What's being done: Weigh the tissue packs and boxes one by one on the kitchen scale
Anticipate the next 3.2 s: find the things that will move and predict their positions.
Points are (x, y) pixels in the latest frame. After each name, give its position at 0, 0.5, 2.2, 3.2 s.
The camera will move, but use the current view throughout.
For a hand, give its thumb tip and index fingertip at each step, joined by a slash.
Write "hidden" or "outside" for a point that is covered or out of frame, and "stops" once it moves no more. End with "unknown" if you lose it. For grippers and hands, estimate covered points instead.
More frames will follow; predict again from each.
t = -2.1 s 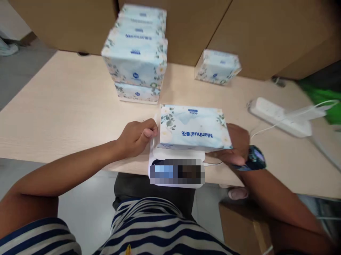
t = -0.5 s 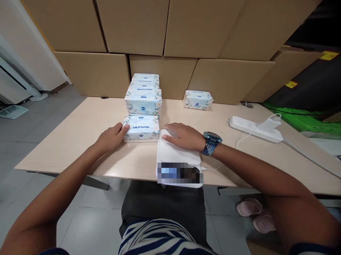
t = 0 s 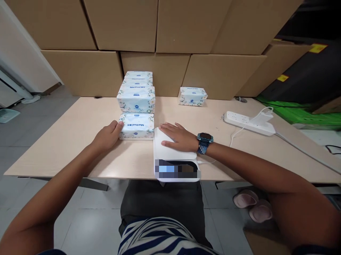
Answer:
Manhua floral tissue pack: (192, 96) (192, 96) (191, 122) (182, 127)
left hand: (123, 122)/(117, 132) (119, 118)/(120, 115) (144, 156)/(162, 133) (159, 142)/(168, 130)
right hand: (160, 144)/(158, 129) (168, 130)/(169, 109) unknown

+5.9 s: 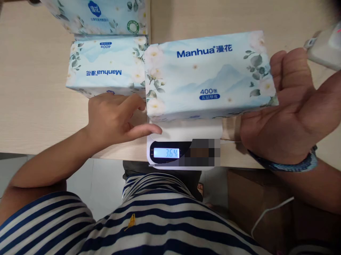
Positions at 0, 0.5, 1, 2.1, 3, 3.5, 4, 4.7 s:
Manhua floral tissue pack: (209, 76) (208, 79) hidden (54, 28) stops
left hand: (162, 132)/(141, 113) (171, 131)/(144, 113) unknown

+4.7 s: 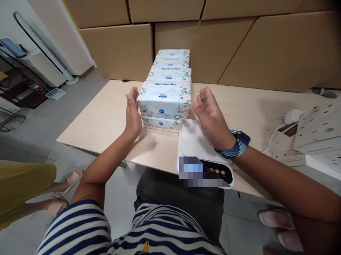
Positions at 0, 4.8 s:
left hand: (125, 90)/(136, 86) (128, 74)/(143, 83)
right hand: (191, 103)/(202, 84) (221, 86)/(228, 72)

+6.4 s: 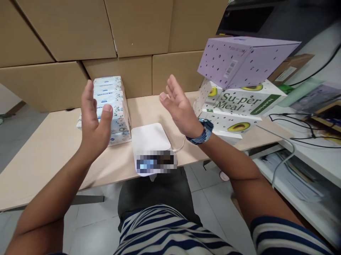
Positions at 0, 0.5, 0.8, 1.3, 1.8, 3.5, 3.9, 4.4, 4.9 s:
purple dotted box: (242, 62) (242, 62) (233, 42) (154, 130) (156, 128) (156, 128) (156, 128) (156, 128) (153, 132)
left hand: (112, 107)/(97, 80) (199, 24)/(202, 38) (171, 42)/(186, 28) (132, 160)/(134, 139) (112, 151)/(123, 142) (126, 151)/(130, 139) (128, 151)/(129, 139) (132, 154)/(126, 135) (133, 149)/(126, 133)
right hand: (160, 91)/(168, 68) (287, 35)/(313, 17) (286, 18)/outside (168, 127)/(165, 103) (187, 117)/(176, 103) unknown

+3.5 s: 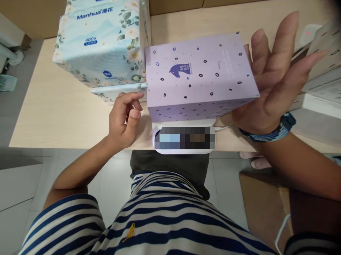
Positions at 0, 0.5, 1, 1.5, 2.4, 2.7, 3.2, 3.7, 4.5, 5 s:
purple dotted box: (198, 78) (198, 78) (198, 78) (188, 88) hidden outside outside outside outside outside
left hand: (135, 116)/(143, 95) (137, 117)/(142, 95) (143, 125)/(135, 87) (147, 119)/(136, 83) unknown

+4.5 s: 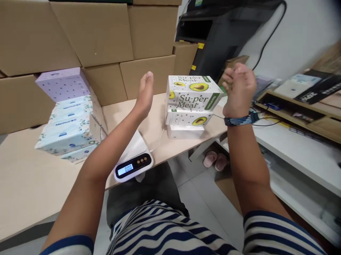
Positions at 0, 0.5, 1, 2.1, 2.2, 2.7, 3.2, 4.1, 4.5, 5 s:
Su-per Meal avocado box: (194, 92) (190, 75) (147, 133) (138, 142) (135, 141) (133, 140) (133, 140) (133, 140) (133, 140) (131, 144)
left hand: (152, 68)/(150, 69) (143, 74)/(172, 69) (117, 153)/(110, 133) unknown
right hand: (230, 68)/(227, 61) (219, 72)/(205, 56) (158, 141)/(158, 121) (158, 144)/(151, 128) (161, 143)/(153, 127) (163, 137)/(153, 124) (170, 132)/(159, 121) (168, 133)/(159, 121) (165, 134)/(159, 122) (151, 141)/(148, 130)

